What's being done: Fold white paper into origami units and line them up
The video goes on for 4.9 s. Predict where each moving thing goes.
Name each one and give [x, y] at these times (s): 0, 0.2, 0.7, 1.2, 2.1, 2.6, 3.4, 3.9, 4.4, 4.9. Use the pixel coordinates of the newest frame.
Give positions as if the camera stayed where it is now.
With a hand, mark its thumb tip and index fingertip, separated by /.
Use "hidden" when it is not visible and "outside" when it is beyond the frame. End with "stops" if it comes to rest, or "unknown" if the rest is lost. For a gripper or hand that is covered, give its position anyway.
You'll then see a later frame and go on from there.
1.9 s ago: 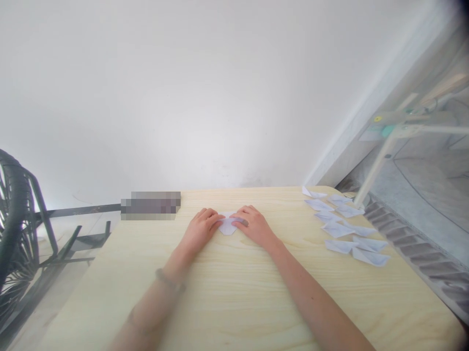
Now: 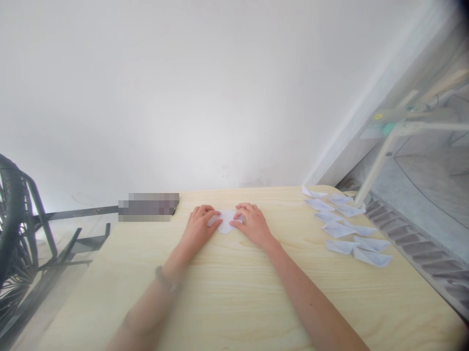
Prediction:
left hand: [220, 221]/[220, 214] [220, 222]/[217, 208] [225, 221]/[218, 208] [224, 222]/[216, 205] [225, 224]/[224, 219] [223, 227]/[224, 228] [222, 225]/[219, 235] [214, 231]/[219, 240] [212, 228]/[223, 226] [213, 221]/[215, 217]
right hand: [232, 223]/[235, 220] [234, 220]/[235, 220] [233, 222]/[232, 212] [233, 221]/[233, 211] [233, 221]/[234, 215] [241, 227]/[232, 211] [235, 223]/[232, 226] [237, 222]/[233, 226] stops

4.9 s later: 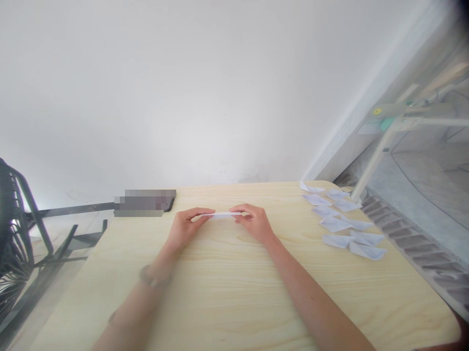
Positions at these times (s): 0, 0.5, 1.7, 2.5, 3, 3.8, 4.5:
left hand: [210, 216]/[212, 213] [208, 224]/[215, 222] [213, 218]/[215, 216] [212, 222]/[225, 220] [218, 223]/[221, 218] [216, 221]/[221, 218] [208, 217]/[213, 215]
right hand: [237, 215]/[231, 212] [239, 223]/[234, 221] [234, 212]/[233, 213] [234, 212]/[232, 213] [229, 218]/[227, 216] [226, 218]/[222, 219] [234, 215]/[228, 216]

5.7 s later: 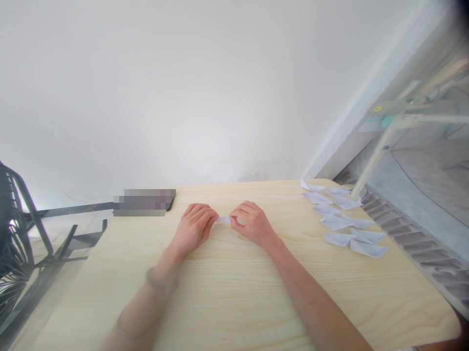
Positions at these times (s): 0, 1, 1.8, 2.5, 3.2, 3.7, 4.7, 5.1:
left hand: [216, 220]/[219, 219] [218, 222]/[222, 220] [207, 219]/[212, 216] [213, 221]/[223, 213] [219, 219]/[218, 208] [218, 220]/[218, 217] stops
right hand: [234, 217]/[232, 221] [225, 223]/[221, 214] [238, 215]/[235, 216] [241, 212]/[231, 211] [237, 217]/[230, 210] [235, 214]/[231, 214] [235, 214]/[231, 210] [232, 216]/[227, 210]

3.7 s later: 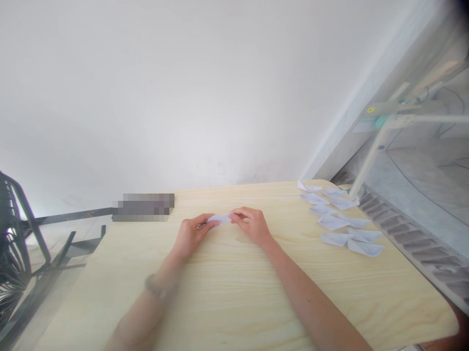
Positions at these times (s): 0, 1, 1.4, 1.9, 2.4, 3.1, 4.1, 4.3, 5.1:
white folded paper: [220, 219] [219, 214] [219, 216] [221, 215] [219, 219] [217, 227] [208, 238] [212, 238] [213, 238]
left hand: [216, 223]/[217, 220] [213, 220]/[214, 217] [216, 222]/[216, 218] [216, 222]/[218, 218] [218, 223]/[220, 217] [220, 224]/[223, 222] [217, 222]/[219, 229] stops
right hand: [232, 216]/[229, 216] [233, 216]/[229, 213] [230, 219]/[225, 212] [231, 218]/[226, 217] [232, 217]/[226, 215] [232, 219]/[226, 218] [226, 229]/[221, 228] [229, 224]/[228, 227] [231, 228]/[232, 239]

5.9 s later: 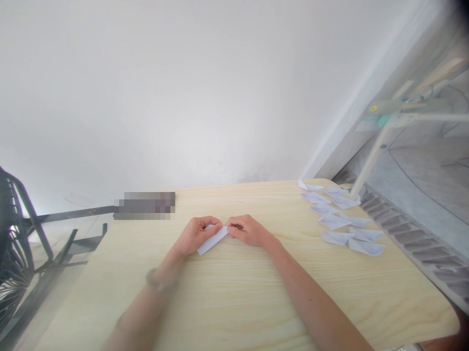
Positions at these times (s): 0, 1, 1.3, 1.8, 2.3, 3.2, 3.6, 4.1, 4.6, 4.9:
white folded paper: [213, 238] [215, 231] [223, 210] [225, 213] [223, 218] [222, 215] [222, 217] [222, 218] [226, 215] [223, 211]
left hand: [221, 227]/[222, 231] [220, 223]/[221, 223] [210, 213]/[207, 211] [215, 219]/[212, 212] [215, 221]/[219, 218] [218, 221]/[220, 216] [217, 222]/[221, 223] [219, 223]/[222, 223] [217, 220]/[217, 213] [213, 215]/[214, 214]
right hand: [231, 230]/[230, 237] [230, 225]/[229, 231] [240, 211]/[237, 211] [235, 218]/[235, 216] [233, 220]/[228, 219] [231, 219]/[227, 219] [229, 221]/[224, 221] [229, 221]/[222, 220] [230, 219]/[226, 211] [232, 215]/[228, 208]

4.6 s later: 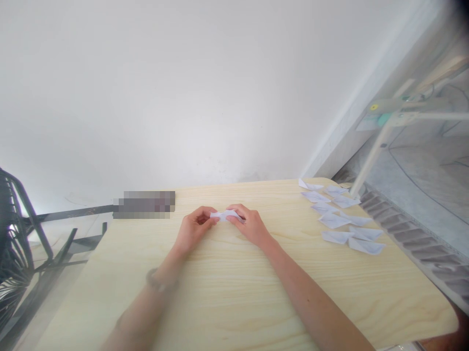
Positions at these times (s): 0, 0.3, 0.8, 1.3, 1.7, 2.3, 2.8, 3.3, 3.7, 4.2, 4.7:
left hand: [217, 219]/[217, 212] [213, 214]/[214, 213] [216, 216]/[216, 213] [218, 215]/[215, 214] [213, 212]/[215, 216] [210, 210]/[216, 213] [216, 215]/[217, 212] [216, 215]/[211, 213] [214, 213]/[215, 214] [218, 218]/[219, 218] [217, 218]/[217, 215]

